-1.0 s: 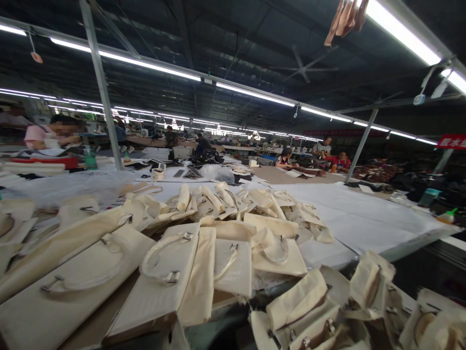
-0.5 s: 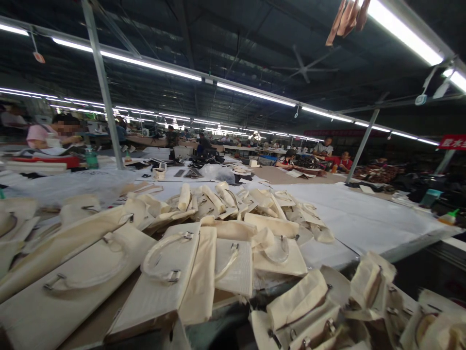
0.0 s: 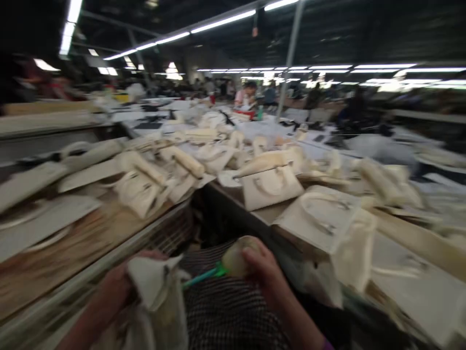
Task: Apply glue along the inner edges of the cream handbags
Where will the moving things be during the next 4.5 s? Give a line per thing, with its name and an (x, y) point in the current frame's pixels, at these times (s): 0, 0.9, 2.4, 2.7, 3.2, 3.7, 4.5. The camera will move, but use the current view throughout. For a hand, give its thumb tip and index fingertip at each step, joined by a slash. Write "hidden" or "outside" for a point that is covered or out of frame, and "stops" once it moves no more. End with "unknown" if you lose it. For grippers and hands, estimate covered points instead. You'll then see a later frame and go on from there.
glue squeeze bottle with green nozzle: (237, 259) (228, 276) (218, 270) (225, 269) (222, 274) (219, 289) (223, 271)
cream handbag: (159, 301) outside outside outside outside outside outside
left hand: (176, 255)/(171, 263) (147, 302)/(160, 289) (160, 300)/(165, 294) (159, 300)/(169, 289) (161, 299)/(165, 293) (165, 296)/(167, 292) (165, 294)/(170, 289)
right hand: (243, 251)/(237, 247) (223, 279)/(232, 256) (212, 273)/(221, 251) (219, 271)/(229, 251) (216, 277)/(225, 255) (213, 290)/(221, 270) (219, 276)/(223, 254)

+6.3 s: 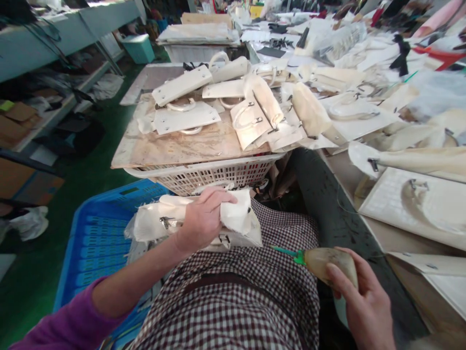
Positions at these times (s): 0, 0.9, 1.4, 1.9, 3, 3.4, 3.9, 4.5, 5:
glue squeeze bottle with green nozzle: (327, 264) (285, 246) (284, 250) (287, 251) (288, 258) (291, 259) (289, 266) (283, 278) (288, 271)
cream handbag: (197, 222) (195, 226) (195, 226) (194, 232) (190, 247) (190, 246) (192, 245) (195, 242) (195, 242)
left hand: (227, 206)/(236, 205) (219, 224)/(226, 225) (219, 225)/(226, 227) (217, 232)/(223, 233) (211, 258)/(214, 261) (212, 257)/(216, 260) (214, 257)/(217, 260) (217, 250)/(219, 250) (217, 249)/(220, 249)
right hand: (332, 264)/(336, 253) (284, 252)/(292, 234) (284, 260)/(287, 238) (287, 256)/(292, 239) (288, 254)/(295, 248) (290, 257)/(299, 250) (290, 259)/(293, 257) (286, 268)/(283, 263) (289, 263)/(290, 259)

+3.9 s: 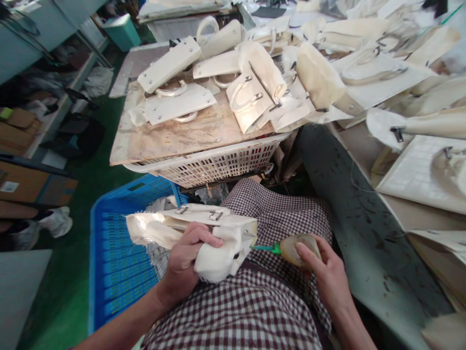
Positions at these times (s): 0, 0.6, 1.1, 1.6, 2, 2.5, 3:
glue squeeze bottle with green nozzle: (299, 250) (292, 263) (297, 256) (298, 248) (298, 246) (294, 259) (296, 247)
left hand: (219, 247)/(223, 249) (222, 240)/(224, 240) (221, 240)/(225, 238) (223, 239)/(227, 239) stops
right hand: (299, 244)/(302, 240) (296, 253)/(292, 248) (298, 248)/(299, 243) (299, 243)/(302, 239) (298, 241)/(302, 238) (296, 251)/(295, 248) (297, 242)/(302, 238)

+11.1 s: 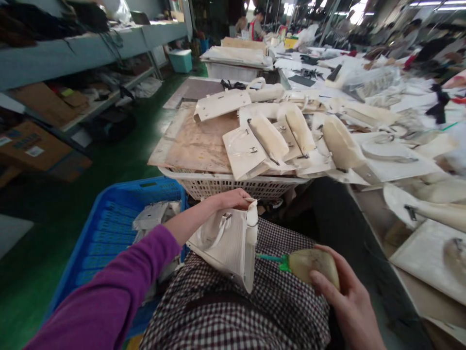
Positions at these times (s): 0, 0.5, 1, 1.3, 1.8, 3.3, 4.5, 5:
glue squeeze bottle with green nozzle: (312, 266) (317, 260) (310, 258) (308, 263) (303, 269) (308, 269) (323, 279) (295, 267)
cream handbag: (224, 241) (228, 243) (228, 243) (228, 244) (229, 244) (229, 242) (226, 230) (213, 232)
left hand: (251, 212)/(250, 212) (255, 215)/(255, 215) (256, 214)/(255, 215) (256, 214)/(256, 214) (256, 214)/(257, 214) (255, 214)/(257, 214) (239, 218)/(241, 224) (232, 228)/(235, 233)
right hand: (313, 273)/(316, 250) (312, 265)/(317, 237) (304, 266)/(309, 239) (306, 268)/(313, 247) (302, 274)/(308, 254) (307, 273)/(314, 253) (327, 279)/(327, 264) (296, 267)/(304, 256)

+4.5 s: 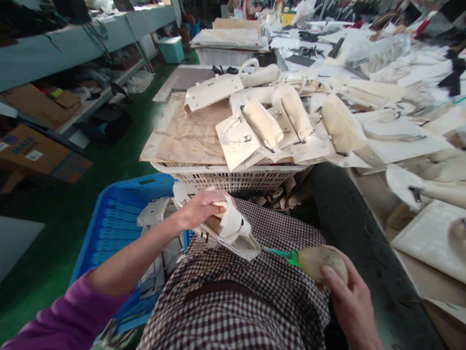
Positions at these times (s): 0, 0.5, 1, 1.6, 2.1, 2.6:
glue squeeze bottle with green nozzle: (320, 264) (292, 254) (307, 254) (295, 255) (299, 260) (298, 263)
cream handbag: (216, 222) (204, 225) (204, 228) (204, 240) stops
left hand: (230, 209)/(232, 215) (223, 220)/(227, 225) (217, 223)/(224, 226) (220, 244)/(229, 251) stops
right hand: (323, 265)/(324, 250) (292, 254)/(301, 243) (305, 253)/(314, 244) (296, 249)/(298, 247) (299, 257)/(306, 250) (298, 258)/(302, 253)

